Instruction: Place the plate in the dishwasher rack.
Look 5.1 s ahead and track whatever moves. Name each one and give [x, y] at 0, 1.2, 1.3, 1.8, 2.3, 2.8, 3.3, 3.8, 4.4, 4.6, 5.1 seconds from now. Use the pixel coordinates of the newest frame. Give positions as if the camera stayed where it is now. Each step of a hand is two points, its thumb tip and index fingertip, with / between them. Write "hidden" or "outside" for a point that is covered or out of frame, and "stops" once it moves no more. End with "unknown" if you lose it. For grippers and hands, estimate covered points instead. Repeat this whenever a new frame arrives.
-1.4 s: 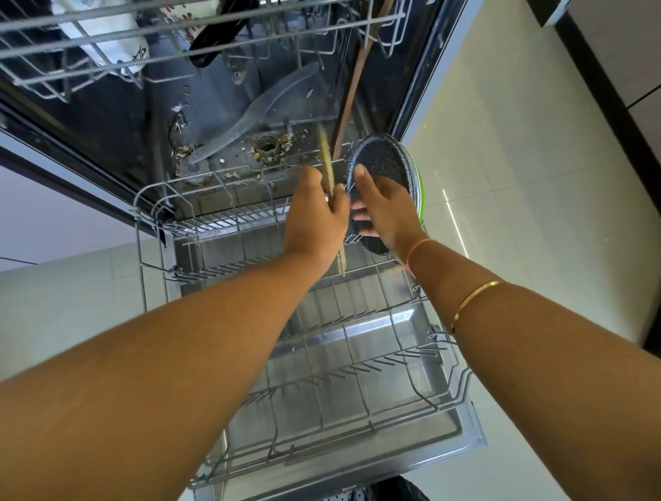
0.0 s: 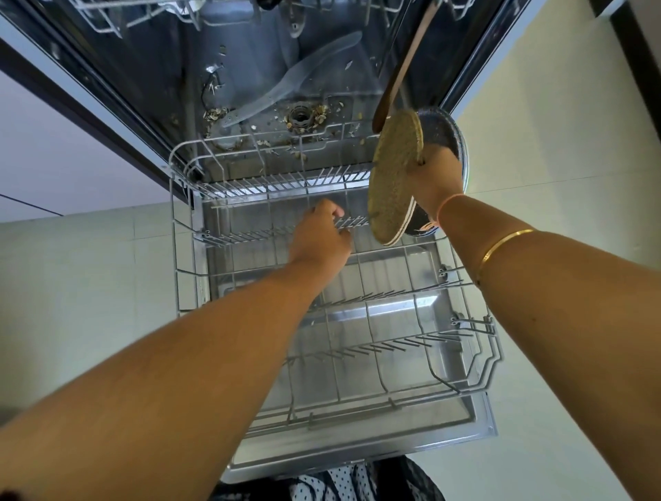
left hand: [343, 226]/[340, 210] [332, 226]/[318, 204] [302, 241]/[287, 214] unknown
right hand: [407, 161]/[405, 163] [379, 206]/[403, 172] [330, 205]/[346, 159] unknown

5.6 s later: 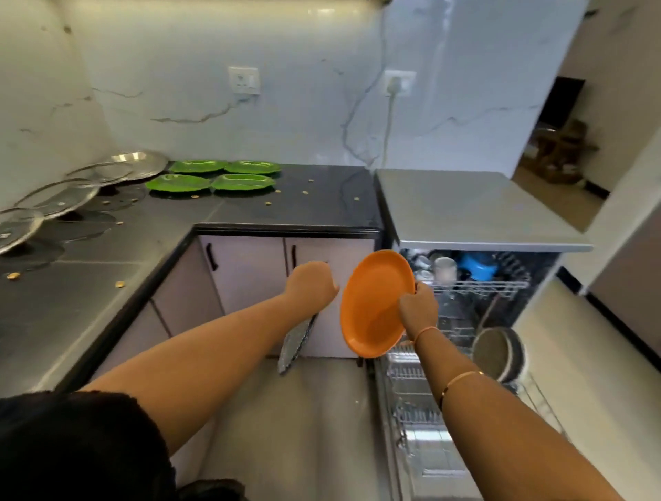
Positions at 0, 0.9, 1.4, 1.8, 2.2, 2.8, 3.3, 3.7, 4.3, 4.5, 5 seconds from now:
orange plate: [377, 303] [500, 306] [502, 328] [491, 341] [480, 344] stops
grey speckled plate: [296, 339] [436, 293] [467, 316] [464, 338] [460, 343] [460, 336] [467, 337] [471, 338] stops
left hand: [328, 277]/[318, 284] [439, 274]/[435, 275] [466, 309]/[462, 313] [467, 338]/[463, 342] [463, 339]/[460, 343] [459, 333]/[455, 336] [468, 333]/[465, 336] [473, 337]/[471, 339] [481, 356]/[475, 357] [481, 361]/[474, 358] [473, 361]/[460, 353]
right hand: [407, 301]/[400, 296] [518, 308]/[525, 297] [506, 324]/[511, 320] [494, 343]/[502, 334] [483, 348]/[487, 340] [478, 354]/[493, 339] [488, 347]/[497, 342] [491, 345]/[497, 342] [488, 349]/[492, 346] [485, 351]/[490, 347] [483, 355]/[487, 346]

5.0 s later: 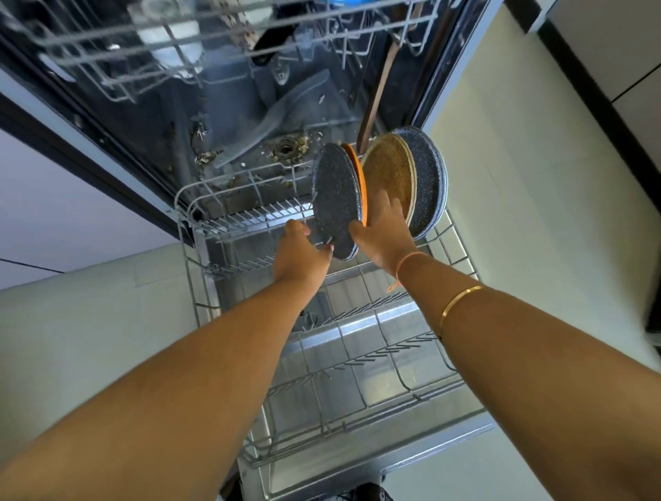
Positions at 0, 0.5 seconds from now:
left hand: [331, 240]/[307, 226] [138, 267]/[127, 227]
right hand: [352, 222]/[364, 195] [192, 179]/[190, 105]

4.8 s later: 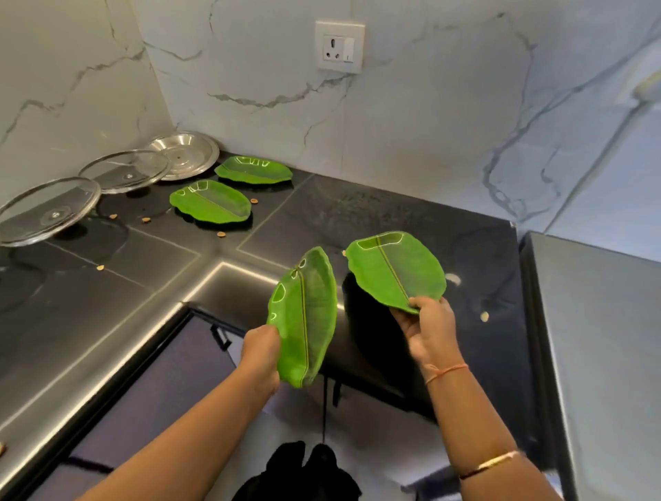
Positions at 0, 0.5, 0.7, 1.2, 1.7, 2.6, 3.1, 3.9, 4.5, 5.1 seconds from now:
green leaf-shaped plate: [303, 315] [307, 494] outside outside outside outside outside outside outside outside
green leaf-shaped plate: [396, 270] outside outside hidden outside outside outside outside outside outside
left hand: [277, 338]/[290, 333] outside outside outside outside outside outside outside outside outside
right hand: [406, 299]/[413, 281] outside outside unknown

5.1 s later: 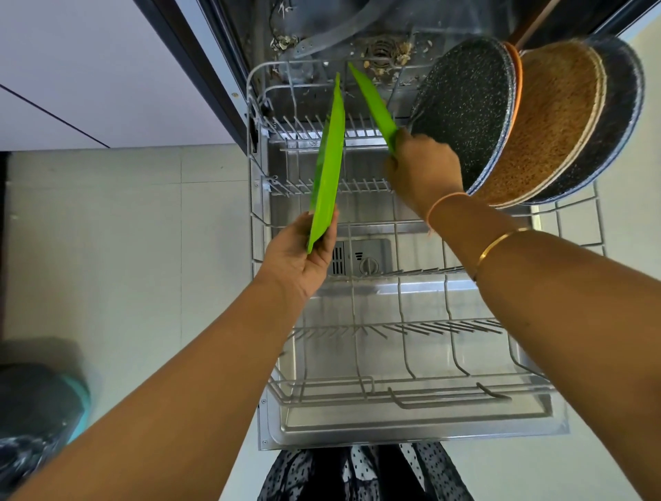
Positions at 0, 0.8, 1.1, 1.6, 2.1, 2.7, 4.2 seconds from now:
green leaf-shaped plate: [328, 165] [329, 167] [331, 164] [324, 180] [321, 188] [317, 189] [325, 136]
green leaf-shaped plate: [379, 116] [372, 103] [372, 114] [379, 146] [380, 133] [373, 112] [363, 113]
left hand: [320, 210]/[334, 208] [318, 213]/[331, 211] [322, 212]/[334, 208] [316, 225]/[326, 219] [311, 232]/[323, 228] [311, 230]/[322, 226] [310, 227]/[310, 220]
right hand: [398, 152]/[404, 138] [384, 120]/[381, 114] [366, 104]/[375, 99] [366, 213]/[372, 184] [385, 212]/[394, 188] [377, 189]/[395, 154] [326, 140]/[333, 119]

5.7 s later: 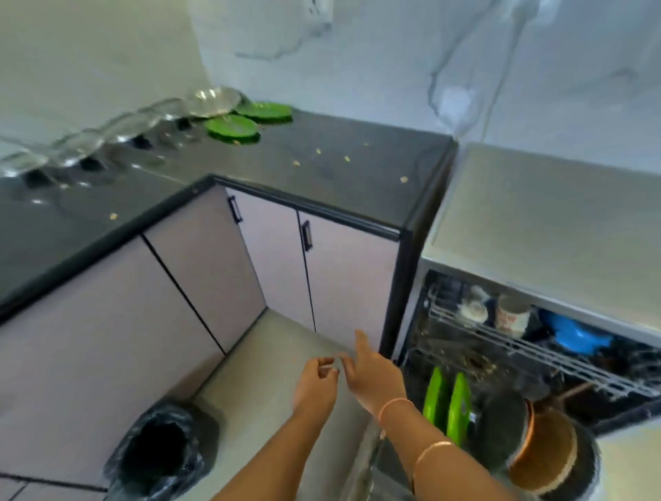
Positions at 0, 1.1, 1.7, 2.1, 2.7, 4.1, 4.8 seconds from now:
green leaf-shaped plate: [231, 126] [231, 126] [231, 126] [235, 140] [220, 117] [351, 338] [398, 386]
green leaf-shaped plate: [264, 111] [264, 111] [264, 111] [266, 113] [268, 102] [399, 319] [431, 394]
left hand: [334, 367]/[334, 360] [185, 157]/[190, 156] [244, 118]/[241, 122] [263, 128]/[248, 136] [231, 110]/[229, 117] [357, 354]/[342, 364] [396, 387]/[388, 398]
right hand: [343, 350]/[355, 325] [232, 138]/[236, 144] [278, 104]/[282, 110] [282, 117]/[295, 111] [275, 113]/[277, 114] [403, 383]/[416, 351] [432, 440]/[443, 400]

